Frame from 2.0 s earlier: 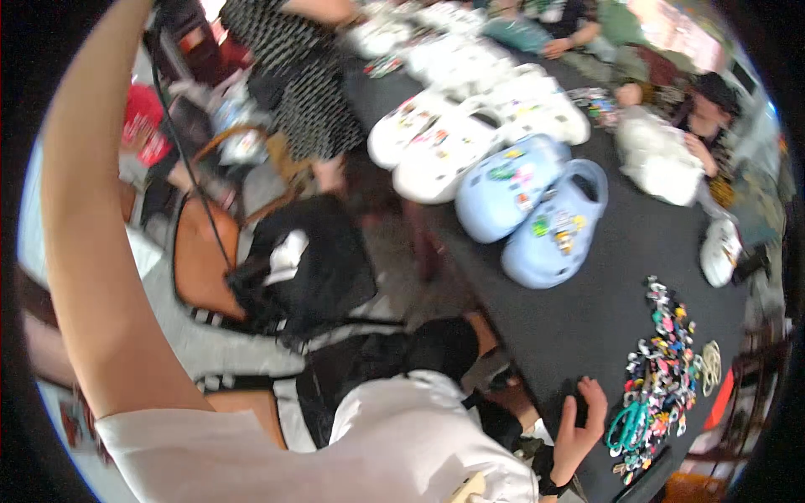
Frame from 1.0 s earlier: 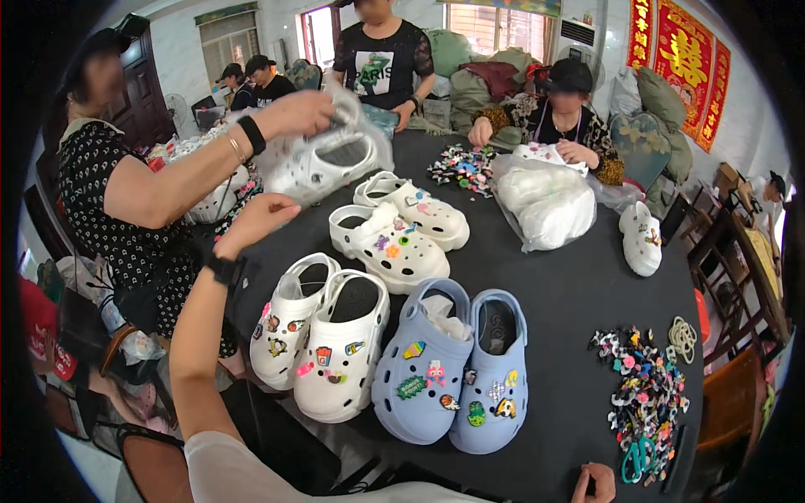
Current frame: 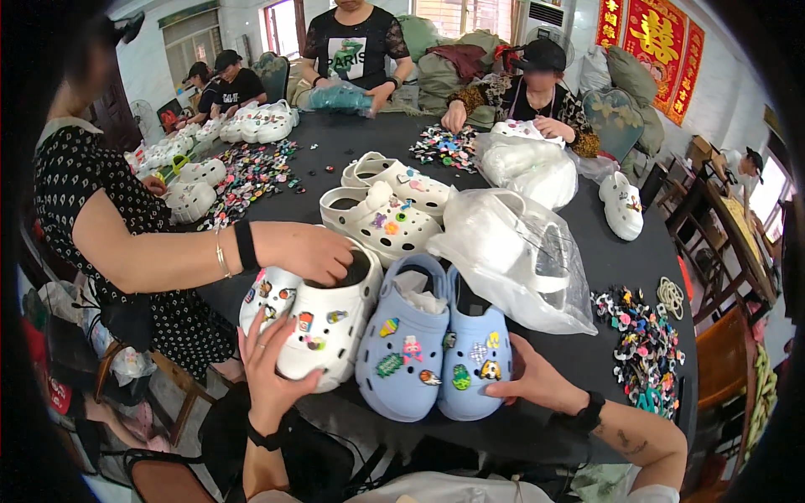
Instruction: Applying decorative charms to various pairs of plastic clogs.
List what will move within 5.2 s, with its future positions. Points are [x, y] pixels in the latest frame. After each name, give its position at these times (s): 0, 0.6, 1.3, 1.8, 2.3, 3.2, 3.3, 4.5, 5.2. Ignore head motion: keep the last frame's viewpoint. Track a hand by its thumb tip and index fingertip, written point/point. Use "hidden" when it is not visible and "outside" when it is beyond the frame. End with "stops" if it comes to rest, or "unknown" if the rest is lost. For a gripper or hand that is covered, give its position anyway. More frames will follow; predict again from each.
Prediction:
blue clog with green and pink charms: [402, 342] [343, 322] [347, 312] [326, 344] [284, 307] [240, 280] stops
blue clog with yellow charms: [477, 350] [422, 330] [422, 330] [422, 320] [355, 257] [290, 248] [294, 249] [303, 258] [303, 258]
white clog with colorful round charm: [487, 235] [487, 235] [533, 248] [602, 336] [598, 338] [586, 337] [586, 337] [601, 330] [591, 338]
white clog with UJ letters: [543, 258] [543, 258] [535, 288] [542, 343] [543, 336] [526, 338] [526, 338] [542, 344] [529, 340]
clear plastic bag: [516, 258] [516, 258] [543, 279] [573, 355] [573, 348] [557, 348] [557, 348] [569, 342] [556, 357]
teal scissors: [648, 411] [648, 411] [648, 411] [648, 411] [648, 411] [661, 403] [665, 404] stops
left hand: [315, 370]/[292, 325] [338, 373]/[311, 345] [363, 346]/[356, 294] [398, 337]/[406, 275] [290, 267]/[304, 240] [244, 233]/[259, 226] [244, 235]/[262, 227] [506, 441]/[498, 450] [454, 428]/[447, 429]
right hand: [486, 391]/[501, 341] [500, 360]/[512, 312] [618, 319]/[612, 302] [620, 429]/[627, 404] [594, 445]/[615, 406] [661, 413]/[670, 399] [665, 413]/[675, 398] [520, 463]/[515, 458] [621, 442]/[628, 436]

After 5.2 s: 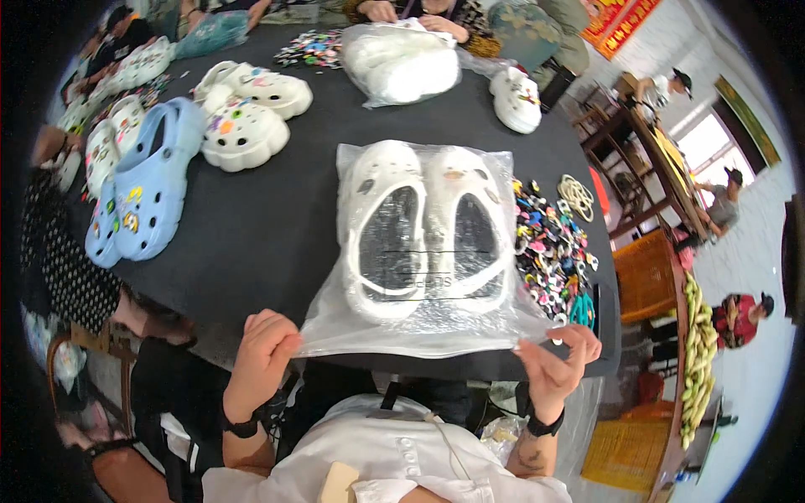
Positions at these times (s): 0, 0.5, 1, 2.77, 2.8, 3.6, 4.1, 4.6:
white clog with colorful round charm: [468, 229] [458, 231] [466, 229] [444, 228] [447, 231] [501, 225] [446, 268] [403, 294]
white clog with UJ letters: [385, 231] [374, 230] [385, 234] [420, 336] [426, 341] [541, 320] [512, 313] [483, 306]
clear plastic bag: [425, 251] [423, 254] [426, 260] [321, 239] [315, 240] [339, 227] [317, 216] [317, 216]
left hand: [298, 339]/[292, 341] [308, 331]/[288, 329] [352, 368]/[351, 366] [171, 226]/[190, 227] [164, 223]/[183, 223] [306, 246]/[303, 198] [276, 272]/[242, 217] [409, 410]/[401, 313]
right hand: [519, 354]/[526, 347] [557, 343]/[562, 334] [457, 372]/[452, 341] [509, 336]/[495, 311] [513, 340]/[499, 312] [600, 257]/[599, 241] [509, 264]/[488, 237] [487, 391]/[535, 317]

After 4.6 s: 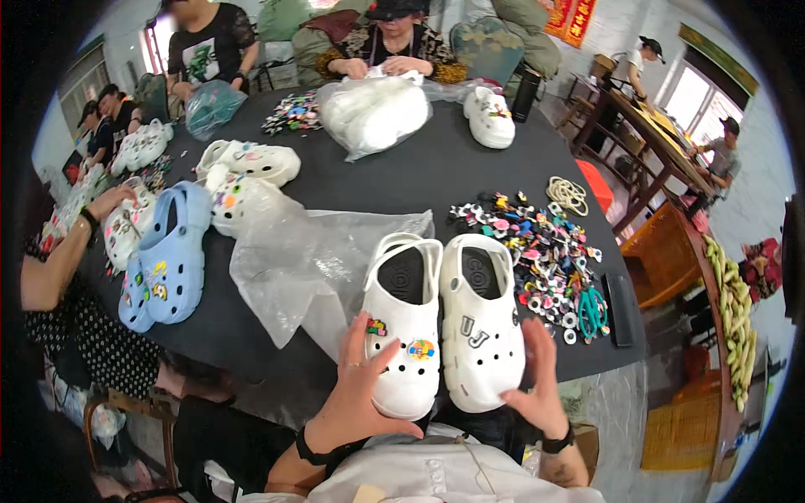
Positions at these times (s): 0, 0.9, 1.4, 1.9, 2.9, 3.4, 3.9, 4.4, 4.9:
pink and yellow beach ball charm: hidden hidden hidden [563, 341] [523, 342] [502, 333] [502, 329] [496, 333] [488, 335]
left hand: [421, 427]/[395, 341] [408, 419]/[360, 340] [421, 417]/[394, 366] [415, 422]/[389, 368] [464, 425]/[480, 395] [464, 421]/[491, 380] [468, 419]/[490, 380] [472, 416]/[489, 380] [474, 420]/[486, 382]
right hand: [495, 401]/[536, 322] [492, 410]/[536, 327] [472, 412]/[511, 333] [562, 347]/[572, 338] [535, 342]/[530, 334] [509, 334]/[506, 324] [501, 323]/[496, 281] [498, 331]/[497, 303] [487, 337]/[507, 313]

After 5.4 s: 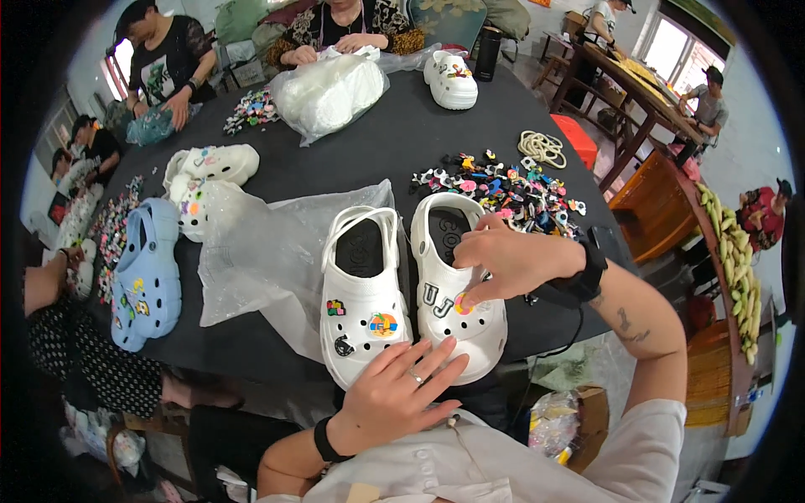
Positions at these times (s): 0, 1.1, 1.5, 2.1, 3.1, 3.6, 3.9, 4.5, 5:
pink and yellow beach ball charm: [464, 303] [464, 311] [472, 316] [466, 313] [484, 282] stops
round pink charm: hidden hidden hidden hidden hidden [561, 298] [543, 310] [527, 320] [528, 321]
left hand: [453, 399]/[462, 361] [448, 393]/[452, 366] [445, 396]/[452, 369] [442, 393]/[450, 365] [393, 399]/[378, 360] [387, 404]/[370, 362] stops
right hand: [472, 312]/[471, 281] [468, 315]/[470, 294] [470, 319]/[492, 283] [465, 316]/[484, 287] [548, 295]/[552, 274] [563, 300]/[566, 288] [557, 313]/[557, 309] [541, 331]/[538, 322] [524, 327]/[536, 314]

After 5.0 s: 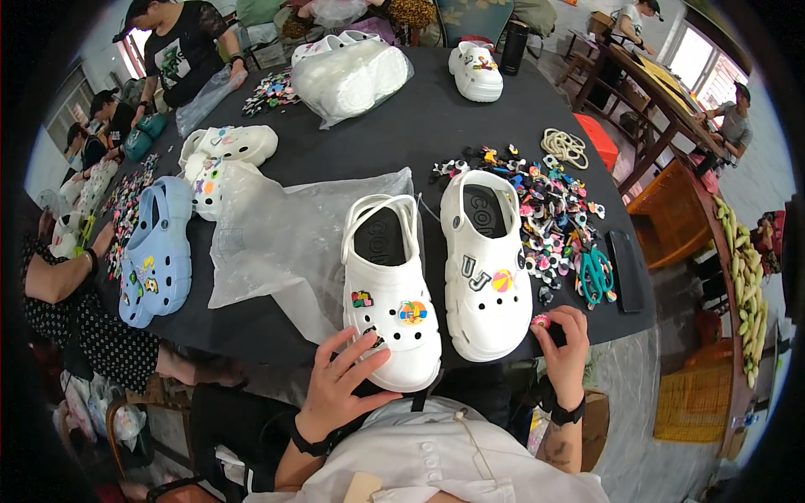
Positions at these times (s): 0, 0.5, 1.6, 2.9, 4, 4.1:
white clog with colorful round charm: [390, 294] [390, 294] [390, 294] [377, 293] [369, 293] [370, 293]
round pink charm: [541, 322] [548, 317] [559, 292] stops
left hand: [393, 393]/[386, 355] [386, 395]/[377, 357] [384, 389]/[372, 352] [411, 386]/[395, 347] [420, 386]/[409, 345] [421, 386]/[410, 345]
right hand: [536, 328]/[549, 316] [548, 321]/[556, 313] [610, 271]/[608, 261] [428, 345]/[422, 333] [425, 336]/[410, 260] [424, 335]/[412, 260]

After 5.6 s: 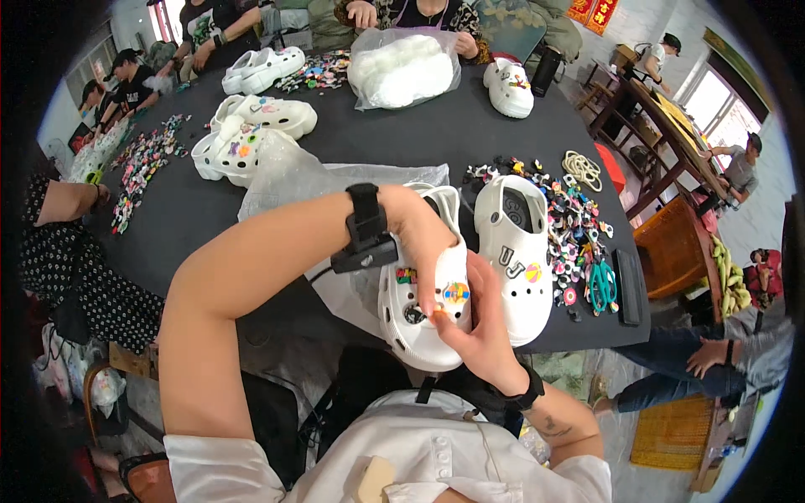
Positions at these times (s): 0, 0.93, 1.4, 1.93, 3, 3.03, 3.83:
small orange charm: [436, 317] [464, 341] [461, 340] stops
left hand: [429, 317]/[437, 302] [447, 340]/[450, 303] [442, 346]/[448, 303] [445, 350]/[449, 307] [453, 343]/[455, 296] [453, 343]/[455, 296] [444, 348]/[448, 297]
right hand: [441, 318]/[471, 255] [464, 348]/[481, 346] [460, 350]/[488, 319] [460, 349]/[481, 309] [467, 347]/[485, 305] [468, 348]/[485, 304] [465, 347]/[478, 309]

